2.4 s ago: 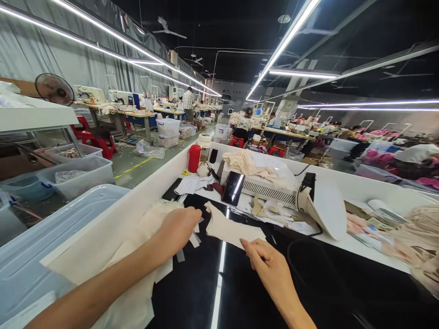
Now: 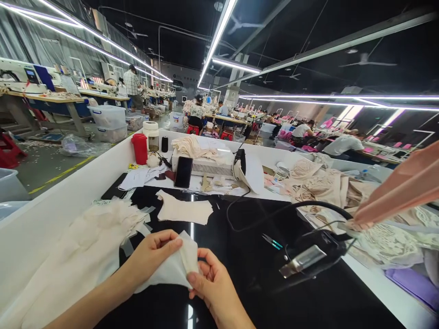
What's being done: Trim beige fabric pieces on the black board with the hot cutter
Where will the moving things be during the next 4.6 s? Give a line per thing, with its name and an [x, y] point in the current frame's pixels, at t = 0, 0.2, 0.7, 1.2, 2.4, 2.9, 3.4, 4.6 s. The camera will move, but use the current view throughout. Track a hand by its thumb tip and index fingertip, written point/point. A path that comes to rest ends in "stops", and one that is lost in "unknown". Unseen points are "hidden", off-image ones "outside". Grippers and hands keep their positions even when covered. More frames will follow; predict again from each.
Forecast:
beige fabric piece: [173, 267] [174, 291] [168, 309] [163, 270] stops
black handheld hot cutter: [315, 256] [315, 256] [315, 256] [315, 256] [315, 256] [312, 248] [266, 281] [252, 281]
left hand: [187, 240]/[183, 253] [194, 261]/[194, 273] [167, 280]/[180, 263] [187, 292]/[194, 285] [184, 297]/[195, 287] [192, 307]/[196, 314] [194, 306]/[194, 325] [198, 302]/[201, 309]
right hand: [186, 277]/[188, 257] [194, 295]/[186, 261] [196, 278]/[197, 260] [202, 246]/[192, 235] [267, 312]/[264, 298] [309, 251]/[305, 226] [251, 314]/[262, 249] [235, 308]/[250, 261]

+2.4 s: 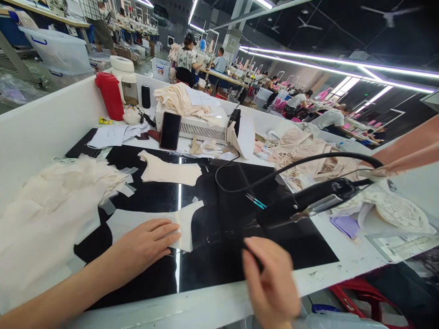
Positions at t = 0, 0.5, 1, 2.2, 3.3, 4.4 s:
black handheld hot cutter: [307, 202] [303, 200] [267, 237] [259, 239] [257, 238] [253, 234]
left hand: [171, 246]/[181, 238] [179, 252]/[182, 257] [181, 251]/[180, 264] [184, 248]/[187, 253] [176, 253]/[187, 253] [176, 256]/[190, 255]
right hand: [245, 252]/[246, 244] [295, 205]/[292, 184] [239, 263]/[253, 205] [222, 258]/[239, 216] [224, 253]/[238, 217] [223, 246]/[237, 214]

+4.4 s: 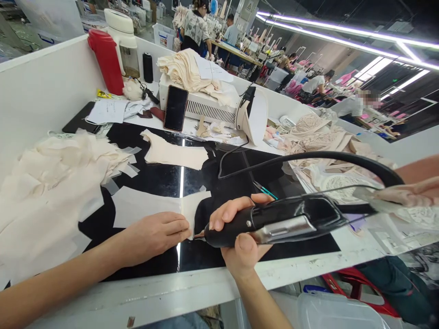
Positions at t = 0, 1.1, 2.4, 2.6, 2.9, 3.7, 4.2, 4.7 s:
beige fabric piece: [154, 208] [154, 206] [150, 221] stops
black handheld hot cutter: [269, 222] [266, 223] [289, 196] [289, 196] [292, 197] [293, 210] stops
left hand: [180, 237]/[194, 237] [173, 230]/[191, 232] [199, 220]/[207, 221] [201, 226]/[209, 225] [205, 223]/[205, 223] [204, 226]/[204, 227] [205, 222]/[204, 226] [204, 222]/[202, 228]
right hand: [239, 234]/[254, 200] [232, 234]/[253, 200] [247, 198]/[272, 188] [250, 196]/[270, 188] [255, 198]/[274, 186] [256, 212]/[273, 192] [258, 211]/[275, 193] [261, 210]/[278, 192]

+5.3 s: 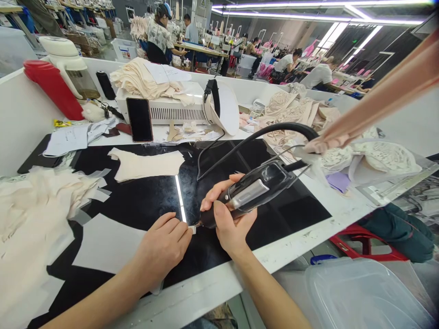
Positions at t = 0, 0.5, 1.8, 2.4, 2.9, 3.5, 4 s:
black handheld hot cutter: [244, 195] [250, 202] [249, 205] [248, 202] [229, 202] [240, 202] [233, 213]
left hand: [188, 231]/[190, 236] [186, 234]/[192, 234] [171, 243]/[181, 245] [169, 247]/[186, 245] stops
right hand: [212, 200]/[231, 180] [216, 213]/[234, 188] [219, 210]/[235, 189] [217, 209]/[234, 187] [200, 207]/[217, 186] [213, 207]/[228, 187] [204, 222]/[219, 196]

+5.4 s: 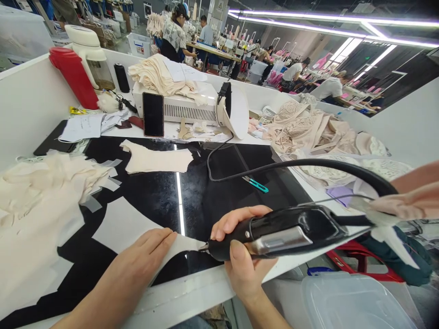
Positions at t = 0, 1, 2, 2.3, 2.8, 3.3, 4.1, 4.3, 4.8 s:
black handheld hot cutter: [274, 235] [277, 249] [252, 221] [239, 215] [236, 222] [227, 209] [226, 205] [222, 205] [219, 203]
left hand: [145, 259]/[176, 238] [182, 282]/[188, 247] [183, 296]/[189, 250] [178, 292]/[189, 251] [166, 294]/[184, 256] [162, 298]/[183, 258] [164, 296]/[184, 257] [170, 293]/[184, 257] [170, 293]/[184, 257]
right hand: [231, 236]/[251, 210] [223, 250]/[232, 235] [216, 225]/[232, 203] [206, 218]/[224, 197] [203, 227]/[222, 202] [195, 218]/[214, 193] [198, 212]/[215, 190] [193, 212]/[210, 189] [191, 209]/[208, 189]

